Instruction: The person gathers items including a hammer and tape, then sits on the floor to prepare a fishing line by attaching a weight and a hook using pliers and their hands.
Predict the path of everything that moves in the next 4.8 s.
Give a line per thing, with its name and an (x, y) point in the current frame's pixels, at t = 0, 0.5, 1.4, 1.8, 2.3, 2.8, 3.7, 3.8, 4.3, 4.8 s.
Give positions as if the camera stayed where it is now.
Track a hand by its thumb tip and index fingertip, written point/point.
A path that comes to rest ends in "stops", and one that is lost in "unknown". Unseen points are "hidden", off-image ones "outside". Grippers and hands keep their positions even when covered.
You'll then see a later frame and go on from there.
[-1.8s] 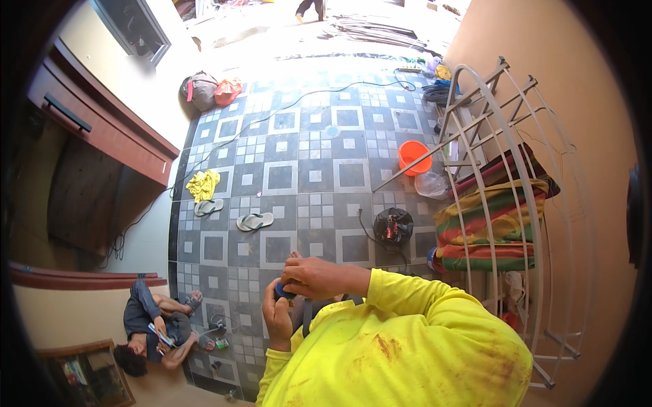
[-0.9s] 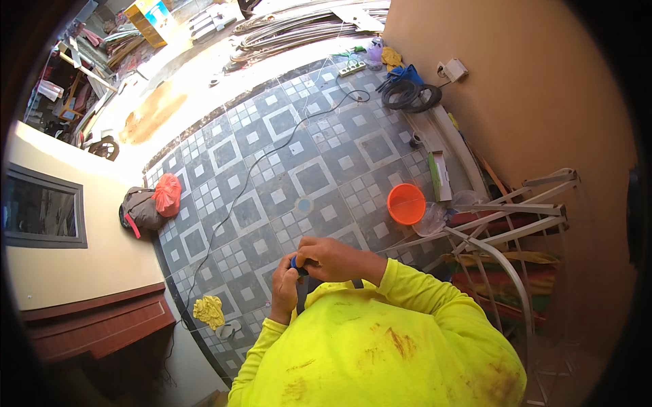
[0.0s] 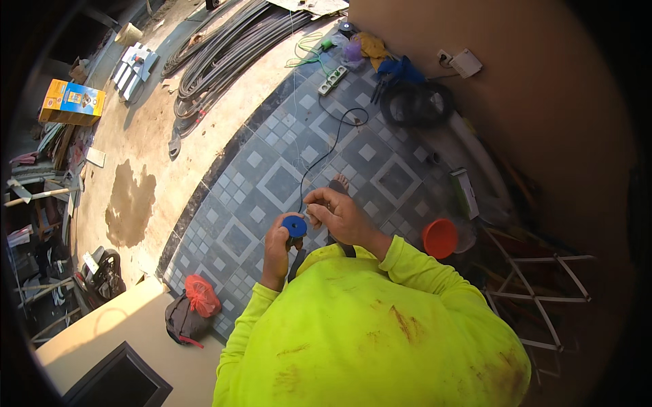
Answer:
blue cone-shaped plumb bob: (294, 227) (255, 103) (286, 88) (298, 89) (310, 90) stops
thin white line: (300, 153) (300, 153) (300, 153) (300, 153) (300, 153) (300, 153) (300, 153) (327, 148) (320, 110) (319, 96)
small metal screw cap: (307, 212) (303, 77) (323, 106) (337, 105) stops
left hand: (284, 227)/(301, 220) (259, 112)/(259, 107) (283, 95)/(289, 87) (309, 96)/(313, 93) (306, 94)/(317, 84) (294, 84)/(304, 78) (307, 101)/(313, 97) (307, 100)/(312, 97) (318, 112)/(324, 110) (318, 97)/(320, 95)
right hand: (312, 211)/(308, 209) (310, 80)/(304, 81) (322, 110)/(323, 112) (338, 108)/(340, 108) (355, 139)/(357, 140) (346, 167)/(349, 167) (345, 158)/(346, 159) (346, 160)/(349, 161) (328, 109)/(327, 109) (322, 96)/(322, 95)

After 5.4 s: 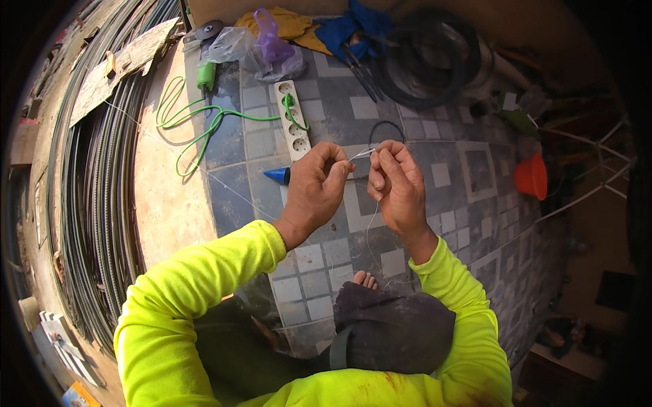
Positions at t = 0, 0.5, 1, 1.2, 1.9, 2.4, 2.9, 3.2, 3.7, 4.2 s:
metal pincers with dark blue handles: (361, 70) (361, 70) (359, 72) (362, 77) (386, 84) (402, 130) (486, 166) (379, 206) (331, 190) (332, 194)
thin white line: (362, 155) (318, 160) (281, 205) (278, 197) (268, 187) (267, 171) (281, 145) (271, 137) (276, 166) (279, 181)
left hand: (344, 165)/(342, 167) (293, 162)/(291, 169) (272, 186)/(273, 191) (274, 179)/(277, 185) (276, 182)/(275, 185) (270, 167)/(269, 172) (285, 154)/(285, 161) (273, 155)/(273, 161) (281, 179)/(280, 176) (280, 190)/(281, 186)
right hand: (387, 152)/(378, 149) (374, 94)/(376, 90) (363, 92)/(367, 83) (364, 91)/(368, 86) (389, 100)/(392, 101) (397, 173)/(398, 174) (429, 222)/(444, 201) (385, 212)/(392, 208) (379, 205)/(358, 191) (379, 197)/(355, 189)

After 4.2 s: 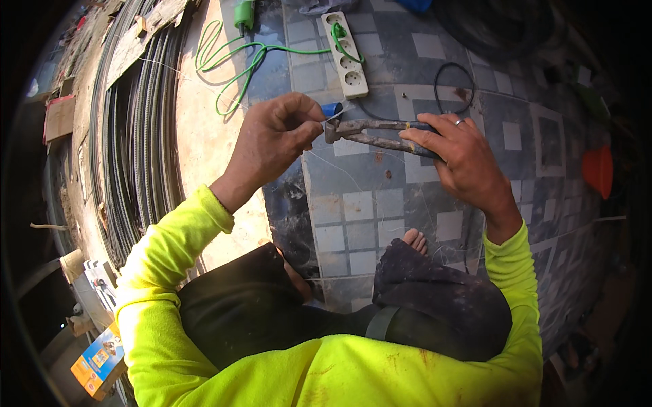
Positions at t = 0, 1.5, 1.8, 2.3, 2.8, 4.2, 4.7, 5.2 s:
metal pincers with dark blue handles: (382, 133) (378, 149) (380, 162) (356, 162) (354, 143) (355, 173) (354, 170) (363, 176)
thin white line: (330, 119) (331, 140) (337, 152) (326, 141) (311, 133) (317, 170) (312, 165) (319, 160)
left hand: (318, 125)/(320, 120) (327, 141)/(332, 132) (330, 150)/(337, 144) (320, 137)/(324, 134) (302, 137)/(307, 128) (314, 178)/(329, 160) (321, 179)/(324, 156) (331, 178)/(334, 147)
right hand: (441, 144)/(412, 131) (436, 160)/(421, 154) (404, 173)/(403, 169) (360, 173)/(345, 168) (395, 150)/(376, 143) (381, 199)/(392, 178) (392, 195)/(386, 176) (384, 196)/(394, 193)

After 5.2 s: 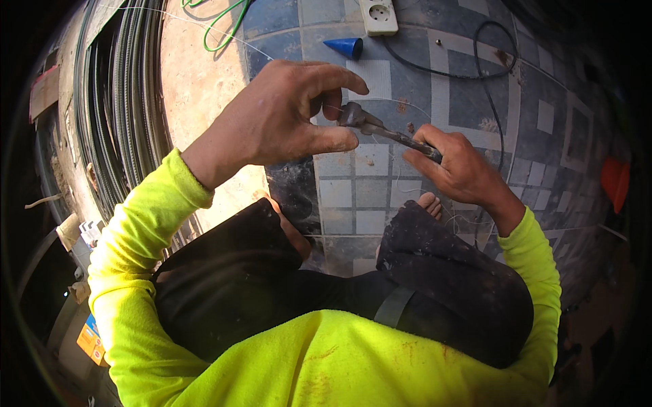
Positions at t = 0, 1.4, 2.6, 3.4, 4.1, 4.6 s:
metal pincers with dark blue handles: (391, 133) (499, 140) (524, 156) stops
thin white line: (335, 108) (337, 99) (392, 100) (454, 87) (448, 88) (464, 85)
left hand: (351, 134)/(357, 91) (329, 76)/(337, 90) (382, 100)/(388, 103) (454, 97)/(456, 78) (446, 73)/(437, 82) (465, 74)/(448, 93)
right hand: (410, 159)/(423, 156) (499, 155)/(508, 157) (396, 116)/(393, 107) (461, 96)/(452, 91) (452, 97)/(453, 89) (471, 94)/(470, 89)

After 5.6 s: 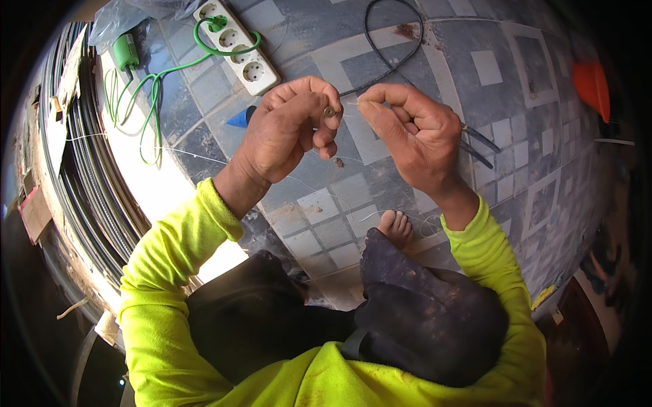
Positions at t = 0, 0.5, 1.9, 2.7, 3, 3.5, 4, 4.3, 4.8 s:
thin white line: (351, 103) (302, 153) (287, 180) (281, 180) (285, 180) (288, 178) (284, 189) (290, 203) (253, 218)
small metal screw cap: (329, 112) (301, 155) (279, 174) (281, 176) (285, 177) (288, 178) (281, 186) (290, 199) (236, 225)
left hand: (324, 98)/(336, 103) (288, 156)/(285, 151) (250, 155)/(272, 165) (251, 164)/(274, 167) (253, 167)/(275, 164) (267, 168)/(280, 169) (272, 186)/(285, 179) (279, 197)/(295, 196) (222, 221)/(228, 220)
right hand: (366, 109)/(366, 98) (313, 162)/(315, 145) (295, 185)/(295, 171) (303, 193)/(296, 186) (303, 187)/(294, 176) (303, 188)/(298, 175) (296, 198)/(294, 186) (300, 213)/(300, 202) (317, 31)/(317, 24)

